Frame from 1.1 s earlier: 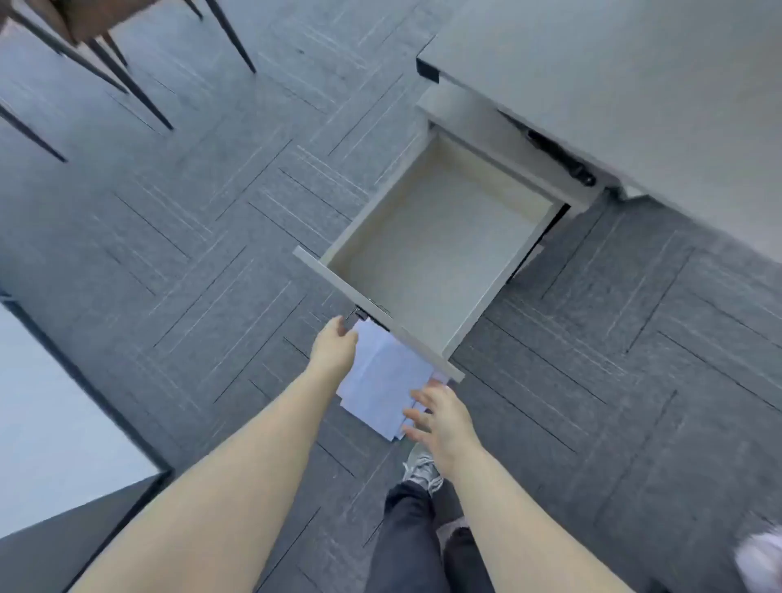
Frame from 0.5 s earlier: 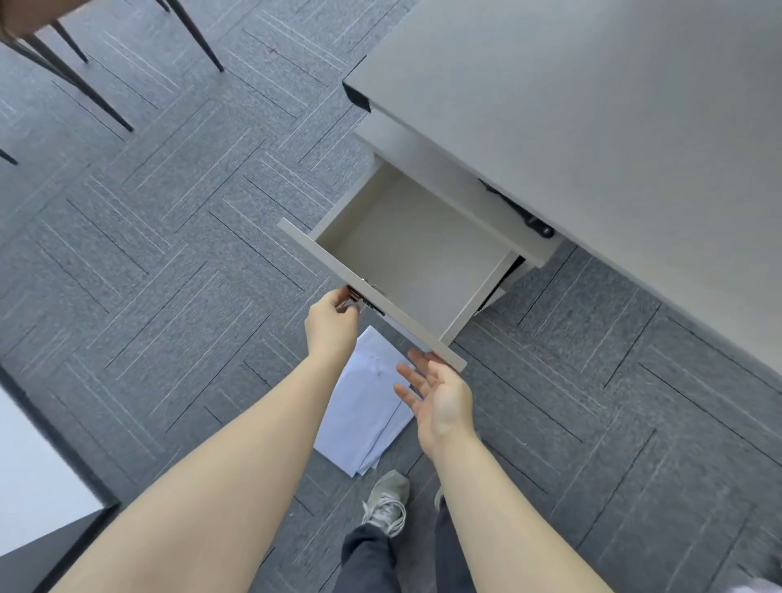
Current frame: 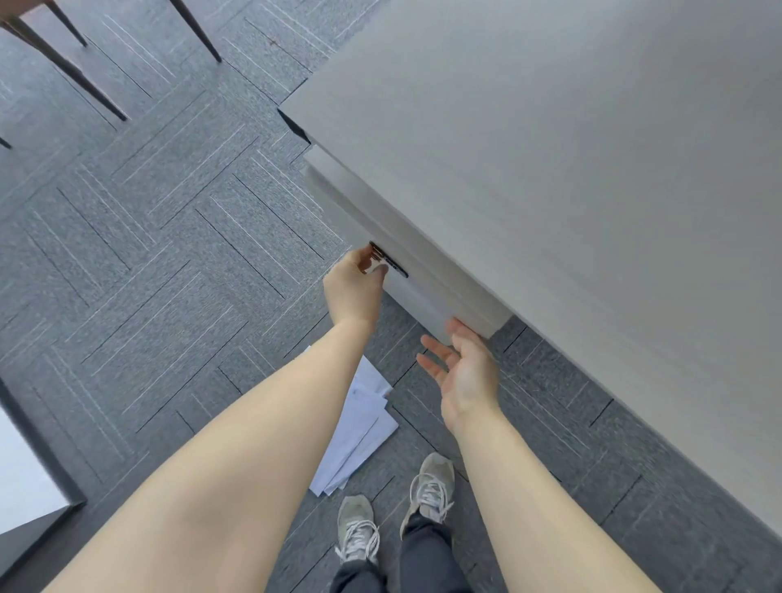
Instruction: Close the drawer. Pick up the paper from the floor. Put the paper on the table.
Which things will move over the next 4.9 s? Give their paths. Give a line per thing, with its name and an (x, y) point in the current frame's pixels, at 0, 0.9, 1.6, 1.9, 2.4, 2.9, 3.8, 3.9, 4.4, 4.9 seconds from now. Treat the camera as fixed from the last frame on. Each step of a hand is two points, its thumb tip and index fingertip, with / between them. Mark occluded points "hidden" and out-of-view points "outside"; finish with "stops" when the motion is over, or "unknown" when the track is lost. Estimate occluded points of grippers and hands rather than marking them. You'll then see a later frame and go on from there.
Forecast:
stack of white paper: (354, 422) (354, 422) (354, 422) (354, 422) (341, 408) (340, 393) (667, 38) outside outside outside
left hand: (385, 265)/(374, 247) (391, 254)/(368, 247) (212, 413)/(216, 415) (266, 398)/(258, 386) (305, 396)/(298, 383) (294, 406)/(293, 396) unknown
right hand: (457, 338)/(452, 318) (453, 338)/(454, 315) (293, 468)/(311, 455) (339, 466)/(358, 466) (344, 431)/(357, 439) (335, 426)/(338, 413) unknown

